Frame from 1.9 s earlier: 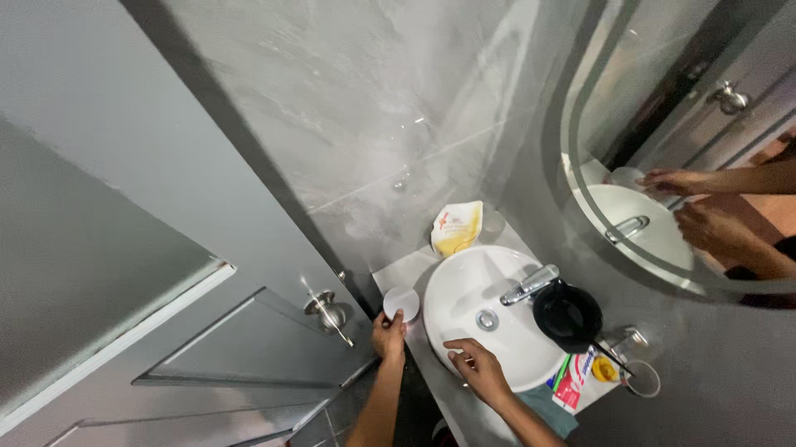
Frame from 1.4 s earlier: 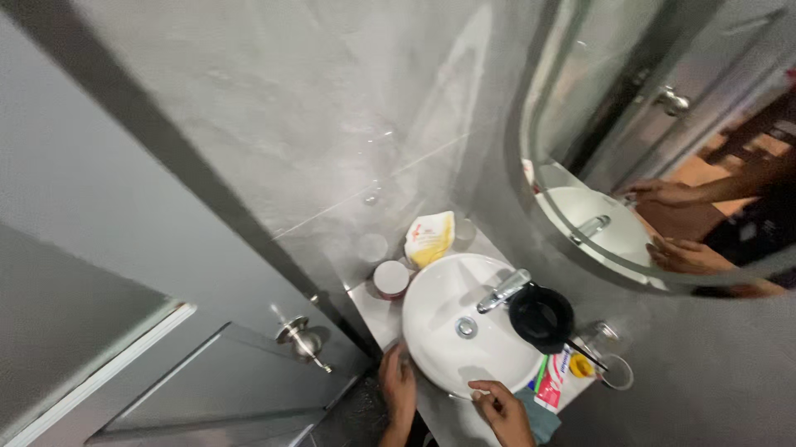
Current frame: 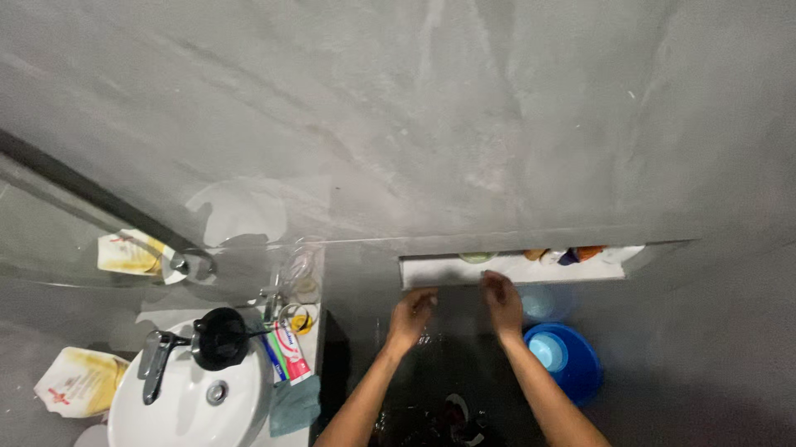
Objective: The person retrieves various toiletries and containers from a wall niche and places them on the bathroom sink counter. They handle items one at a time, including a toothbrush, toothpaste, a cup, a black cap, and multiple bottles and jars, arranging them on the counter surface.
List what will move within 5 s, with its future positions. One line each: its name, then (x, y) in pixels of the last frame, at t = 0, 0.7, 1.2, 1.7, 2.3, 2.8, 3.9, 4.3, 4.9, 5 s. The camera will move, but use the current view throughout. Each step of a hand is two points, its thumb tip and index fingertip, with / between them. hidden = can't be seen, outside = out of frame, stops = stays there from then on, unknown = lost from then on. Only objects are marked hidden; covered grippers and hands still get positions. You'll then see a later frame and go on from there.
clear tub of pale green cream: (474, 258) (464, 273) (416, 314) (264, 418) outside (81, 440) stops
left hand: (427, 307)/(434, 292) (443, 293)/(429, 274) (408, 341)/(390, 312) (274, 441)/(260, 425) outside outside (355, 381)/(360, 372) (423, 347)/(425, 335) (427, 327)/(430, 321) (427, 326)/(430, 321)
right hand: (486, 288)/(487, 276) (482, 283)/(484, 276) (445, 325)/(447, 311) (302, 402)/(304, 373) (246, 438)/(244, 427) (246, 428)/(250, 417) (385, 344)/(384, 336) (465, 305)/(469, 295) (474, 252)/(483, 239) (469, 251)/(478, 240)

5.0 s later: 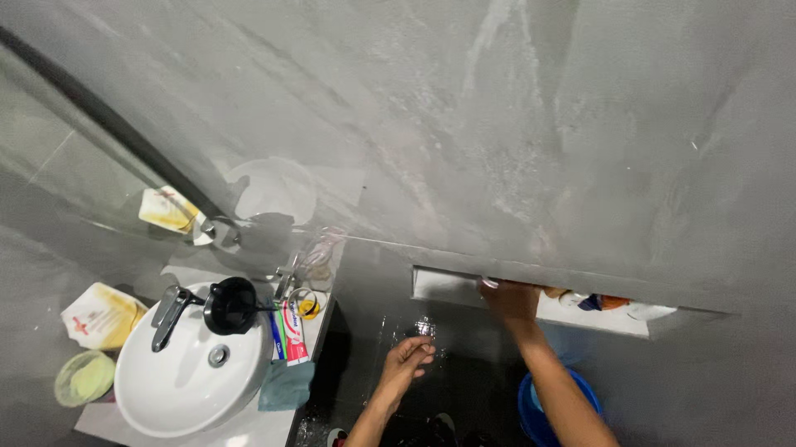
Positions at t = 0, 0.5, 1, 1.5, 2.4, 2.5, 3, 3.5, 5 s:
small jar with pink and blue lid: (490, 284) (428, 332) (284, 420) outside (126, 408) stops
left hand: (427, 346)/(430, 341) (413, 350)/(407, 339) (281, 424)/(283, 406) outside (211, 433)/(219, 432) (232, 424)/(238, 424) (268, 391)/(264, 381) (353, 366)/(357, 355) (354, 391)/(343, 366)
right hand: (484, 279)/(496, 270) (420, 356)/(437, 312) (298, 443)/(296, 388) outside/(206, 423) (218, 422)/(212, 405) (216, 422)/(209, 408) (286, 385)/(284, 372) (451, 299)/(459, 283) (441, 335)/(434, 334)

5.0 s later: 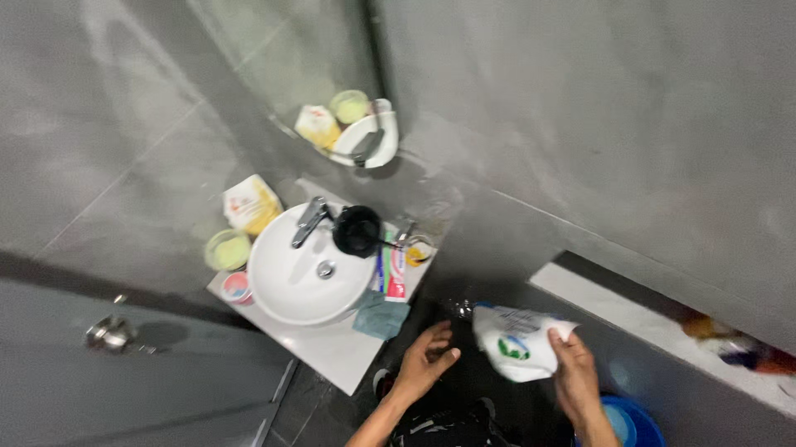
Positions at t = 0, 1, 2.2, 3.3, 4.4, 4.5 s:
white pouch with blue zip top: (520, 341) (206, 238) (299, 182) (287, 174) stops
left hand: (455, 353)/(446, 327) (202, 260)/(211, 249) (284, 184)/(287, 181) (364, 302)/(368, 297) (542, 378)/(543, 378) (538, 376)/(539, 376)
right hand: (553, 334)/(542, 330) (306, 269)/(306, 247) (379, 294)/(381, 285) (404, 301)/(406, 291) (664, 320)/(669, 329) (657, 315)/(660, 322)

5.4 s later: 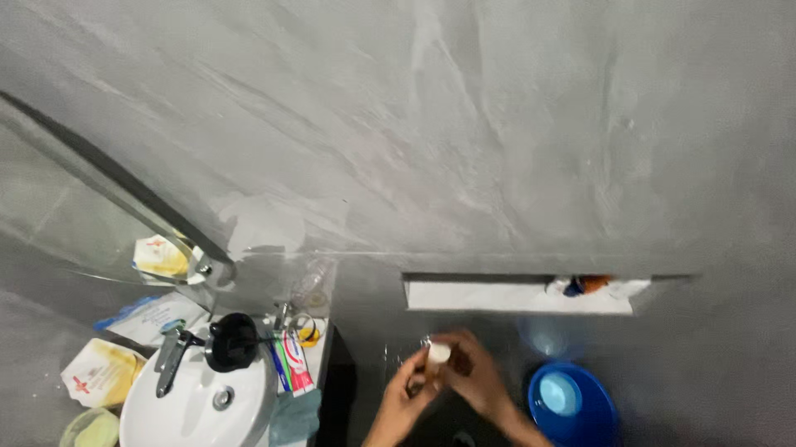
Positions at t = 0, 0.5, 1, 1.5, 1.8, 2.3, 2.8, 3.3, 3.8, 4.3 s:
small amber bottle with white cap: (438, 358) (301, 414) outside outside outside stops
small white bottle: (556, 288) (556, 288) (556, 288) (556, 288) (556, 288) (556, 288) (556, 288) (542, 305) (462, 364) (344, 434)
left hand: (439, 388)/(429, 350) (326, 426)/(312, 400) outside outside outside (356, 431)/(358, 420) (453, 423)/(457, 405) (440, 409)/(441, 398) (449, 384)/(444, 362) outside/(341, 441)
right hand: (435, 368)/(433, 340) (311, 430)/(309, 396) outside outside outside/(315, 446) (364, 421)/(365, 405) (540, 344)/(550, 330) (536, 312)/(552, 297) (471, 360)/(468, 352) (380, 427)/(381, 411)

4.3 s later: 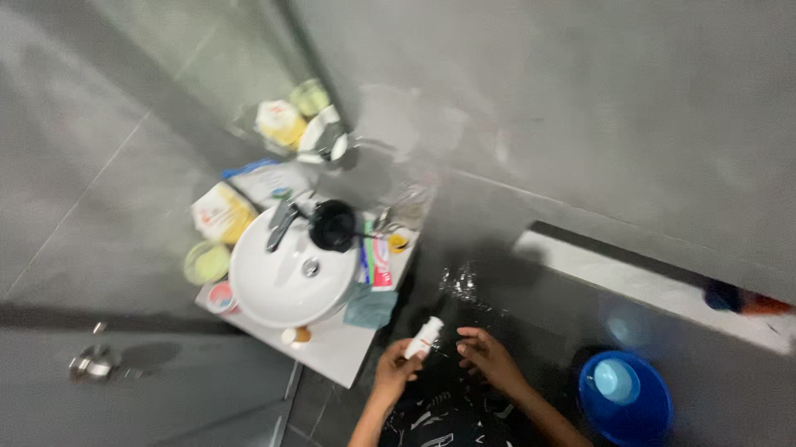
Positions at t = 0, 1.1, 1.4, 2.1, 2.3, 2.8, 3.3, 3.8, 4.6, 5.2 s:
small white bottle: (424, 339) (369, 297) stops
dark blue FYNE tube: (721, 297) (721, 297) (721, 297) (721, 297) (715, 297) (611, 306) (494, 316) (360, 328) (376, 252) (376, 252)
left hand: (420, 355)/(415, 342) (394, 341)/(396, 334) (451, 340)/(458, 338) (572, 332)/(575, 330) (564, 328)/(567, 325) (589, 325)/(569, 296) (483, 339)/(474, 313) (348, 343)/(348, 340) (377, 306)/(374, 295) (420, 307)/(426, 304)
right hand: (462, 346)/(462, 332) (429, 352)/(428, 342) (455, 342)/(456, 328) (713, 319)/(737, 313) (717, 297)/(735, 296) (628, 322)/(612, 327) (513, 320)/(501, 322) (413, 331)/(410, 328) (391, 287)/(391, 275) (442, 312)/(439, 301)

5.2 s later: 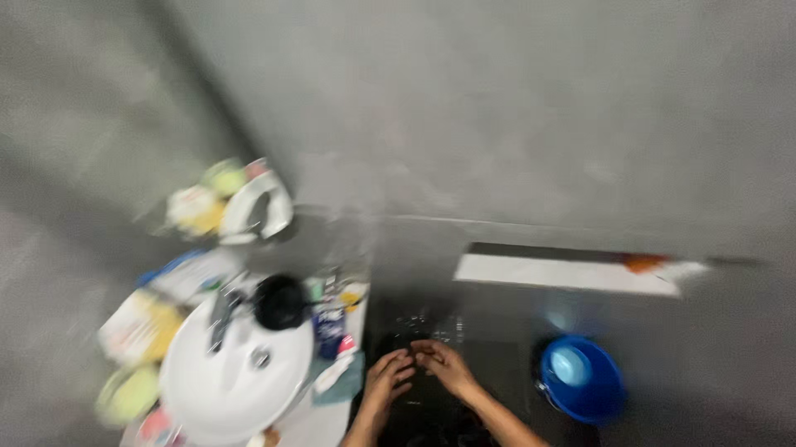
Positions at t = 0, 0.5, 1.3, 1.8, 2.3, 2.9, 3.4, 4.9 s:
orange shampoo bottle: (643, 263) (643, 263) (661, 261) (596, 312) (548, 317) (420, 369) (333, 424) hidden
left hand: (399, 357)/(404, 352) (513, 334)/(515, 334) (559, 318)/(559, 322) (575, 317)/(567, 312) (544, 328)/(548, 320) (415, 385)/(407, 374) (325, 432)/(323, 434) (487, 358)/(486, 355)
right hand: (421, 355)/(416, 345) (604, 309)/(608, 298) (659, 256)/(671, 255) (638, 294)/(642, 285) (568, 312)/(559, 287) (437, 357)/(431, 346) (383, 411)/(376, 401) (563, 325)/(564, 312)

